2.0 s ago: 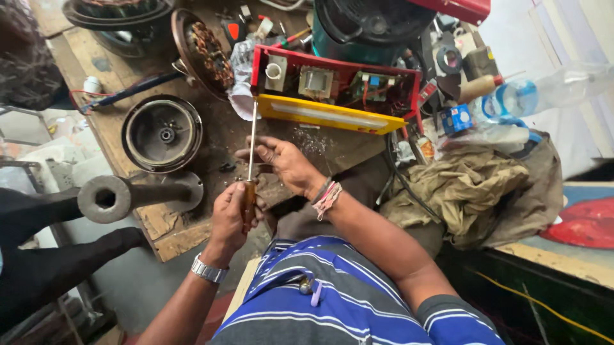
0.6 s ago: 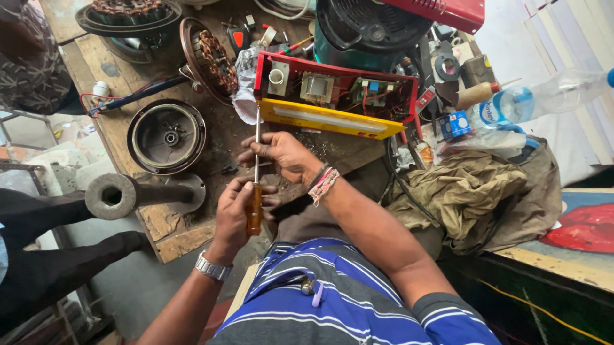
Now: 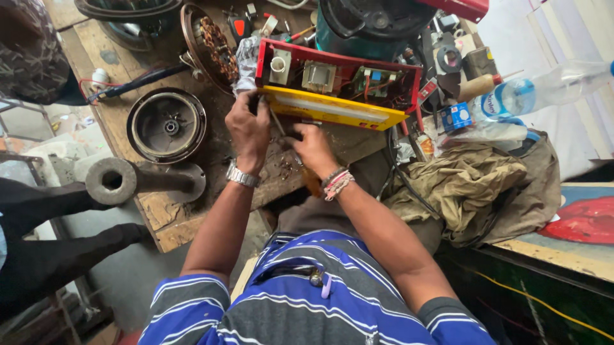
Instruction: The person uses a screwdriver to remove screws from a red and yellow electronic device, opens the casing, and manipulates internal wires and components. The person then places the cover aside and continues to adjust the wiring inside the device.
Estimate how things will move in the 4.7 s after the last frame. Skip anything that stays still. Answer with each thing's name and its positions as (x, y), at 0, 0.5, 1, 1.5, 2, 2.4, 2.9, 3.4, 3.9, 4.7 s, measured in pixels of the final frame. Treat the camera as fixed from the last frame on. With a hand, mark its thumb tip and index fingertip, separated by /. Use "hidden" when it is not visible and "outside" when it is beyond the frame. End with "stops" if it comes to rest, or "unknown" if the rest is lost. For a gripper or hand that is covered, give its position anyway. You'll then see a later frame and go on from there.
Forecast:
screwdriver with amber handle: (296, 153) (312, 150) (326, 160) (274, 175) (264, 179) (265, 178) (260, 171) (258, 166) (256, 171) (258, 166)
left hand: (262, 98)/(256, 90) (262, 129)/(260, 123) (260, 141)/(263, 138) (284, 203)/(281, 191) (273, 201)/(269, 199) (275, 199)/(268, 195) (266, 187)/(258, 183) (256, 181)/(257, 179) (252, 180)/(262, 187) (255, 178)/(256, 185)
right hand: (282, 140)/(285, 135) (308, 139)/(304, 132) (323, 153)/(316, 145) (268, 172)/(267, 168) (262, 145)/(260, 135) (263, 144)/(260, 135) (263, 121)/(264, 107) (248, 95)/(252, 49) (250, 94)/(251, 45) (253, 92)/(254, 43)

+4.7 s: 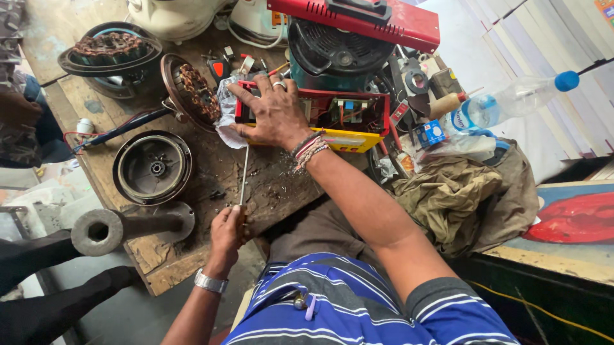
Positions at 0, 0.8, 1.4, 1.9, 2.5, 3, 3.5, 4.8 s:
screwdriver with amber handle: (243, 196) (240, 201) (242, 203) (247, 205) (294, 194) (308, 181) (310, 182) (397, 230)
yellow cover panel: (317, 138) (317, 138) (317, 138) (317, 138) (311, 166) (320, 145) (320, 145) (307, 177)
left hand: (240, 209)/(243, 215) (235, 205)/(241, 214) (233, 202)/(241, 206) (243, 216)/(253, 218) (248, 148)/(245, 146) (258, 174)/(258, 167) (238, 172)/(239, 168) (252, 182)/(251, 177)
right hand: (231, 129)/(228, 84) (230, 128)/(227, 82) (245, 172)/(241, 170) (241, 175)/(239, 178) (269, 171)/(269, 174) (286, 164)/(282, 168) (287, 164)/(285, 167) (371, 202)/(370, 208)

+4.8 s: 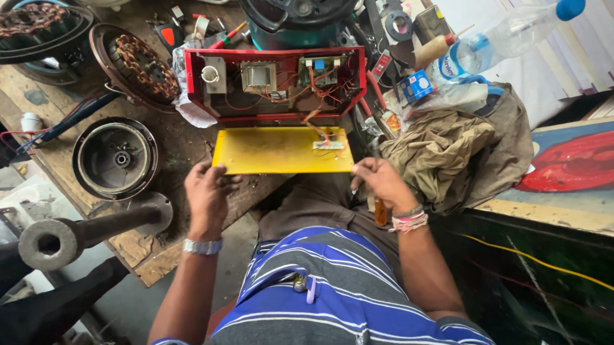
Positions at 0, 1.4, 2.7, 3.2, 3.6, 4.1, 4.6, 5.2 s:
screwdriver with amber handle: (380, 196) (360, 202) (376, 64) stops
yellow cover panel: (282, 150) (254, 153) (247, 151) stops
left hand: (219, 166)/(219, 160) (248, 163)/(246, 156) (311, 168)/(311, 163) (333, 121)/(332, 103) (324, 121)/(326, 115) (331, 117)/(328, 109) (328, 109)/(326, 107) (327, 130)/(329, 124)
right hand: (352, 169)/(351, 175) (352, 183)/(352, 181) (369, 128)/(371, 121) (346, 173)/(346, 167) (345, 174)/(345, 168) (343, 170)/(343, 165) stops

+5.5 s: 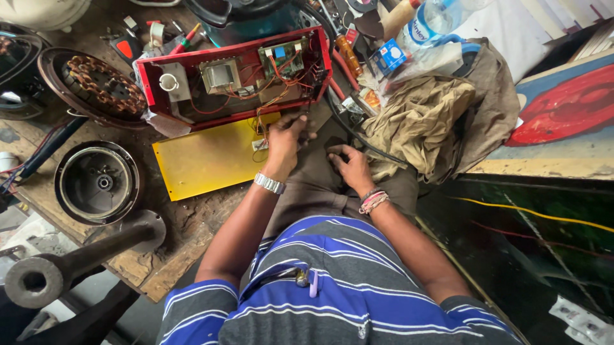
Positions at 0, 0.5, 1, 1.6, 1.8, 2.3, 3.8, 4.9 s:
left hand: (304, 118)/(306, 114) (305, 115)/(300, 111) (311, 117)/(311, 112) (292, 112)/(293, 108) (298, 103)/(293, 97) (304, 110)/(301, 104) (297, 116)/(295, 114) (300, 117)/(298, 112)
right hand: (331, 155)/(330, 151) (330, 141)/(331, 131) (317, 115)/(316, 108) (319, 120)/(318, 114) (321, 112)/(318, 112) (311, 99)/(313, 107) (307, 109)/(305, 113) (309, 108)/(307, 112)

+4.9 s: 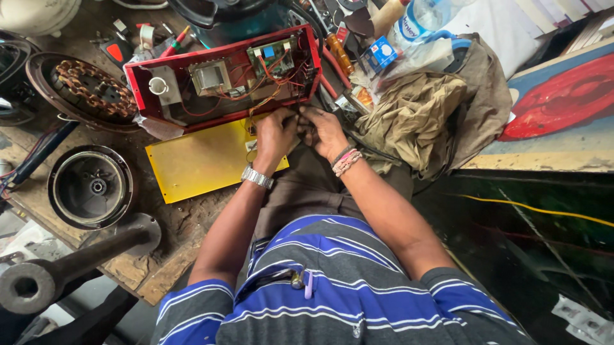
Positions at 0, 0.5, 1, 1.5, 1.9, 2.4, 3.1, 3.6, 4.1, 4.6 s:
bunch of thin red and black wires: (294, 103) (296, 102) (300, 104) (303, 102) (303, 101) (303, 101) (296, 100) (298, 101) (300, 104) (285, 94)
left hand: (295, 118)/(293, 113) (295, 117)/(293, 111) (299, 120)/(298, 114) (308, 115)/(302, 108) (305, 114)/(303, 101) (303, 110)/(302, 105) (303, 113)/(302, 103) (306, 113)/(305, 103) (306, 116)/(304, 104) (296, 104)/(294, 91)
right hand: (305, 109)/(302, 113) (304, 110)/(303, 114) (310, 115)/(307, 108) (314, 117)/(317, 110) (311, 118)/(312, 109) (311, 119)/(314, 111) (312, 113)/(314, 107) (314, 115)/(314, 109) (312, 116)/(313, 112) (323, 131)/(323, 124)

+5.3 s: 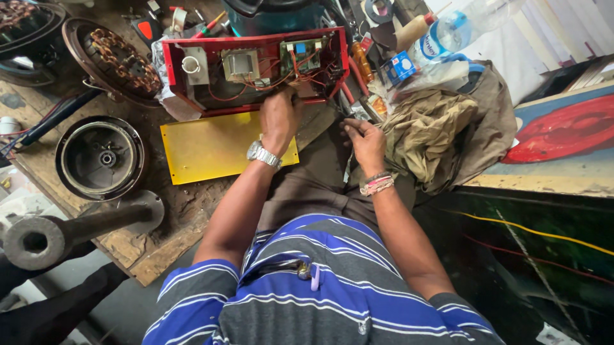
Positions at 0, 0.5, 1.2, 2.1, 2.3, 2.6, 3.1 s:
bunch of thin red and black wires: (301, 88) (312, 87) (313, 86) (313, 91) (312, 90) (310, 91) (313, 99)
left hand: (299, 99)/(298, 96) (318, 100)/(320, 94) (324, 93)/(326, 97) (317, 100)/(314, 97) (315, 100)/(313, 96) (306, 97)/(306, 101) (313, 196)/(312, 192)
right hand: (347, 127)/(345, 121) (345, 129)/(342, 123) (345, 128)/(342, 122) (315, 130)/(312, 129) (313, 132)/(309, 129) (315, 136)/(315, 137) (386, 161)/(386, 134)

